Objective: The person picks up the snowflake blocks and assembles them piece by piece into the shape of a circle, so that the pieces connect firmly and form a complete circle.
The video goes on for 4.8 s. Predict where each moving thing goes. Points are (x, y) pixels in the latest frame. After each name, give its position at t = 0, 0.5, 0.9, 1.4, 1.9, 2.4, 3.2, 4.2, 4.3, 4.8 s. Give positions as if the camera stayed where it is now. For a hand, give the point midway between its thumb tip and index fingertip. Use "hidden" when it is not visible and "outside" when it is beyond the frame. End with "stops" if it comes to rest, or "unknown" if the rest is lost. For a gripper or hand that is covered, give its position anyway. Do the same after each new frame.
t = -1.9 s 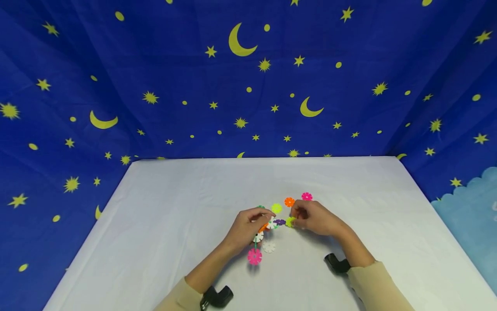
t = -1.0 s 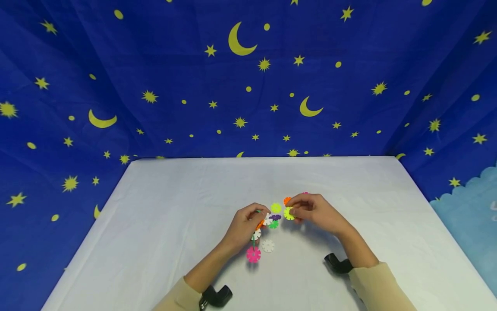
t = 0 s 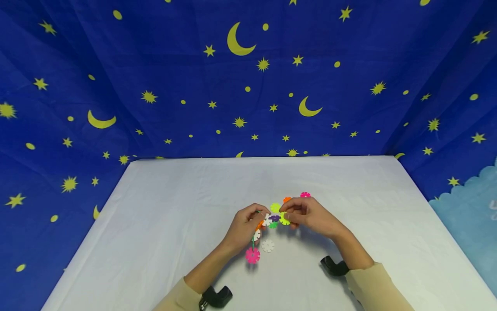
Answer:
multicolored snowflake block chain: (259, 227) (258, 227) (258, 227) (259, 228) (260, 229) (261, 229) (259, 238) stops
yellow snowflake block: (284, 219) (282, 217) (281, 217) (281, 218) (281, 219) (280, 212) (273, 215) stops
right hand: (281, 215) (280, 214) (278, 214) (280, 214) (278, 215) (279, 207) (277, 209) (293, 209) stops

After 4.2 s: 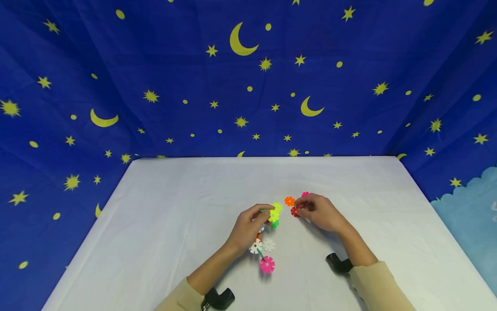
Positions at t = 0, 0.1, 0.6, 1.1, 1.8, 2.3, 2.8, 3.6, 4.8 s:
yellow snowflake block: (273, 216) (273, 216) (274, 215) (273, 217) (271, 214) (270, 214) (271, 216) (269, 218) (262, 209)
red snowflake block: (295, 212) (295, 212) (297, 211) (296, 211) (289, 212) (283, 215) (280, 216) (277, 217) (271, 210)
left hand: (270, 211) (270, 211) (270, 211) (269, 211) (267, 210) (267, 209) (268, 211) (268, 213) (260, 203)
right hand: (295, 209) (295, 209) (296, 212) (294, 211) (289, 214) (282, 217) (279, 219) (275, 222) (269, 235)

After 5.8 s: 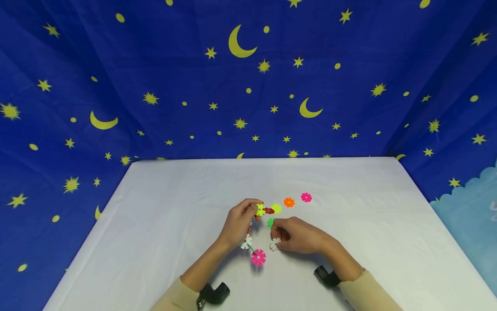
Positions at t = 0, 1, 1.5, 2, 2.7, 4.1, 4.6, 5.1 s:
yellow snowflake block: (260, 210) (262, 210) (262, 211) (263, 213) (265, 216) (250, 214) hidden hidden
red snowflake block: (269, 211) (270, 210) (271, 212) (271, 214) (272, 216) (263, 218) (258, 212) (256, 210)
white snowflake block: (275, 244) (282, 215) (280, 213) (279, 217) (280, 218) (270, 214) (264, 206) (262, 206)
right hand: (274, 244) (280, 212) (279, 210) (279, 214) (278, 216) (272, 212) (270, 207) (264, 203)

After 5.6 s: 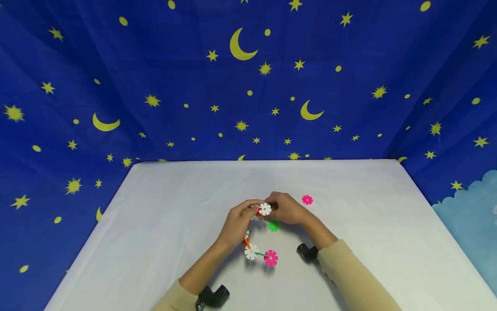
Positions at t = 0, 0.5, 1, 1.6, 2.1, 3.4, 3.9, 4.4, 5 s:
yellow snowflake block: hidden hidden hidden hidden hidden (249, 217) (253, 226) (251, 226) hidden
right hand: (260, 213) (266, 212) (275, 209) (278, 213) (277, 214) (272, 215) (274, 215) (275, 214) (270, 220)

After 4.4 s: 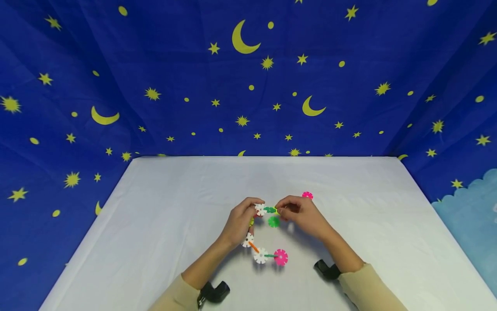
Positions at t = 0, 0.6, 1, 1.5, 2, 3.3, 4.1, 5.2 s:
bright green snowflake block: (274, 222) (274, 222) (274, 222) (277, 227) (280, 221) (282, 215) stops
left hand: (257, 204) (258, 204) (258, 205) (259, 206) (262, 206) (262, 207) (263, 207) (267, 212)
right hand: (276, 211) (271, 217) (271, 221) (274, 227) (280, 220) (279, 211) stops

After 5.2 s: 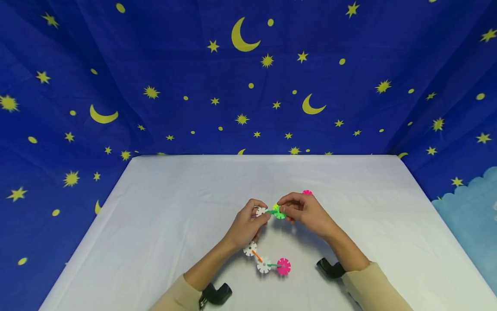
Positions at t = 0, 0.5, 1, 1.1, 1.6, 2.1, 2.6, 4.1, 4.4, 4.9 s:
bright green snowflake block: (280, 213) (276, 213) (274, 211) (273, 211) (268, 209) stops

